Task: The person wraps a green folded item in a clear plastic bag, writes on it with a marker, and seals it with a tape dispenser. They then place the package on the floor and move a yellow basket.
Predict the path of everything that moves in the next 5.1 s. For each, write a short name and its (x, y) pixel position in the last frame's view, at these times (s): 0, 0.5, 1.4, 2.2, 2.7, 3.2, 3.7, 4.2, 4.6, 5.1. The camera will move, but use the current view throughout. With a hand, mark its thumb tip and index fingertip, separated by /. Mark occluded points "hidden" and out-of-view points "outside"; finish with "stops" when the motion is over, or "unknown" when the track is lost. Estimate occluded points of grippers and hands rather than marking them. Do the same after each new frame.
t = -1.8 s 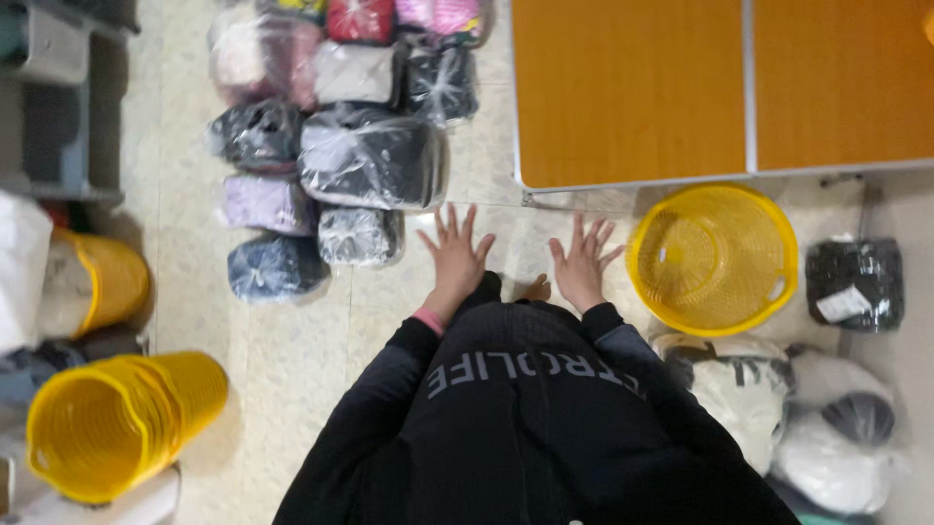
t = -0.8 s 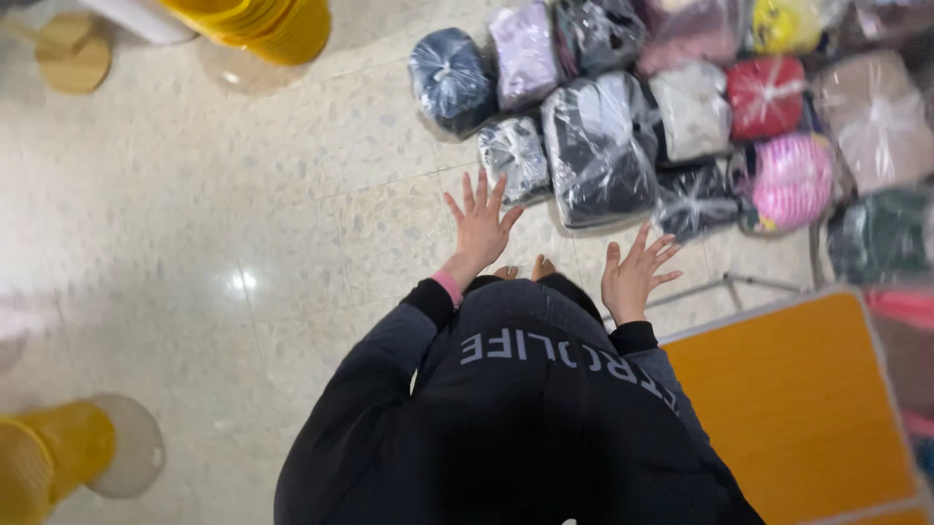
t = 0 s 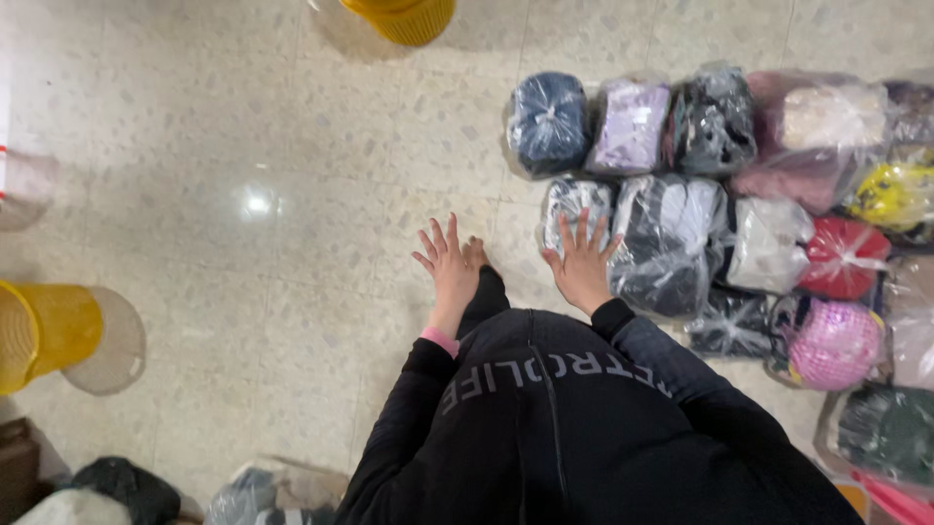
left hand: (478, 243)/(450, 216) (410, 145)/(381, 113) outside outside outside outside outside outside outside outside
right hand: (545, 250)/(564, 215) (471, 154)/(495, 119) outside outside outside outside outside outside outside outside

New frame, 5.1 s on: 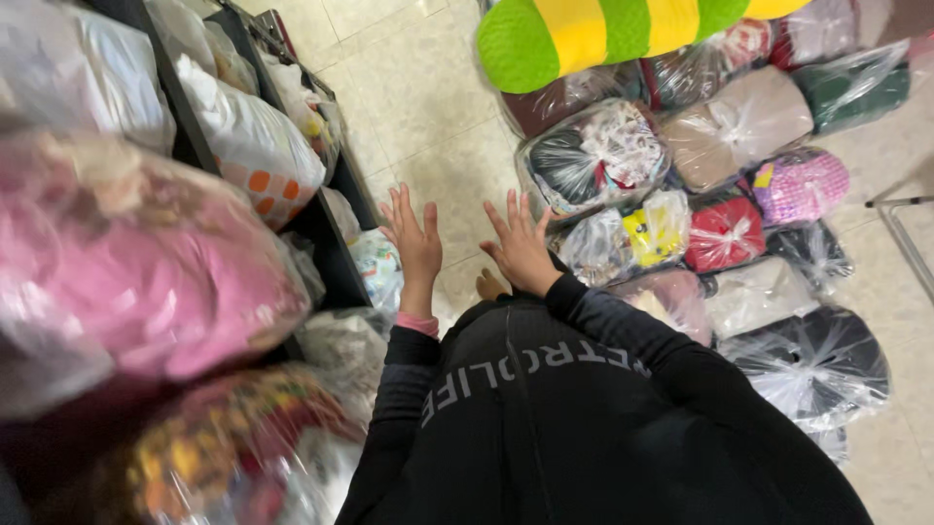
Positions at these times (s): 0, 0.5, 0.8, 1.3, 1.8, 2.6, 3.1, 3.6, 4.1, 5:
left hand: (434, 210)/(405, 189) (392, 60)/(362, 40) outside outside outside outside outside outside outside outside
right hand: (485, 245)/(491, 203) (481, 58)/(494, 19) outside outside outside outside outside outside outside outside

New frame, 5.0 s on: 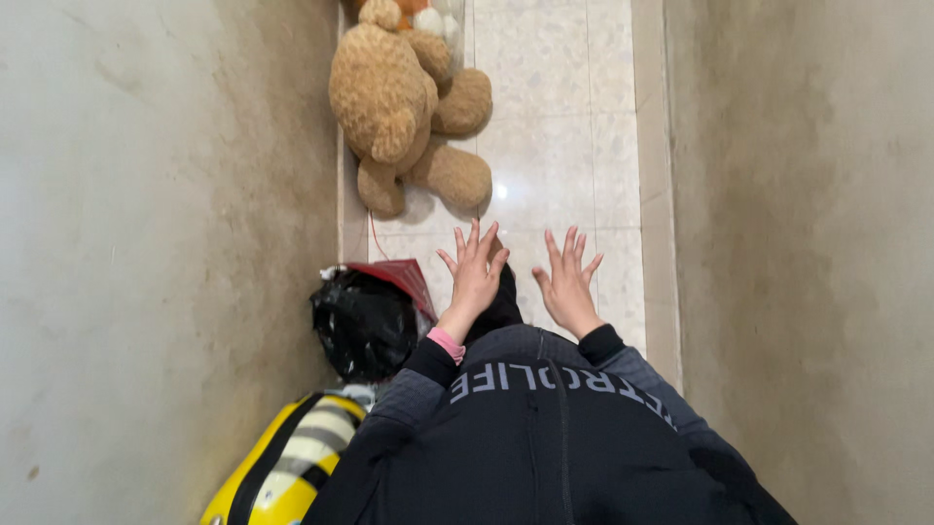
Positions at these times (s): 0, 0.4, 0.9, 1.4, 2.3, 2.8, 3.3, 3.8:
left hand: (505, 251)/(494, 223) (499, 86)/(489, 60) (527, 351)/(515, 323) (515, 492)/(496, 458) (511, 357)/(498, 327) (504, 284)/(487, 262) (498, 210)/(485, 189) (514, 163)/(505, 144)
right hand: (537, 267)/(553, 230) (549, 116)/(570, 85) (606, 358)/(630, 331) (545, 499)/(560, 462) (587, 365)/(610, 345) (528, 274)/(539, 245) (551, 221)/(567, 198) (568, 171)/(587, 154)

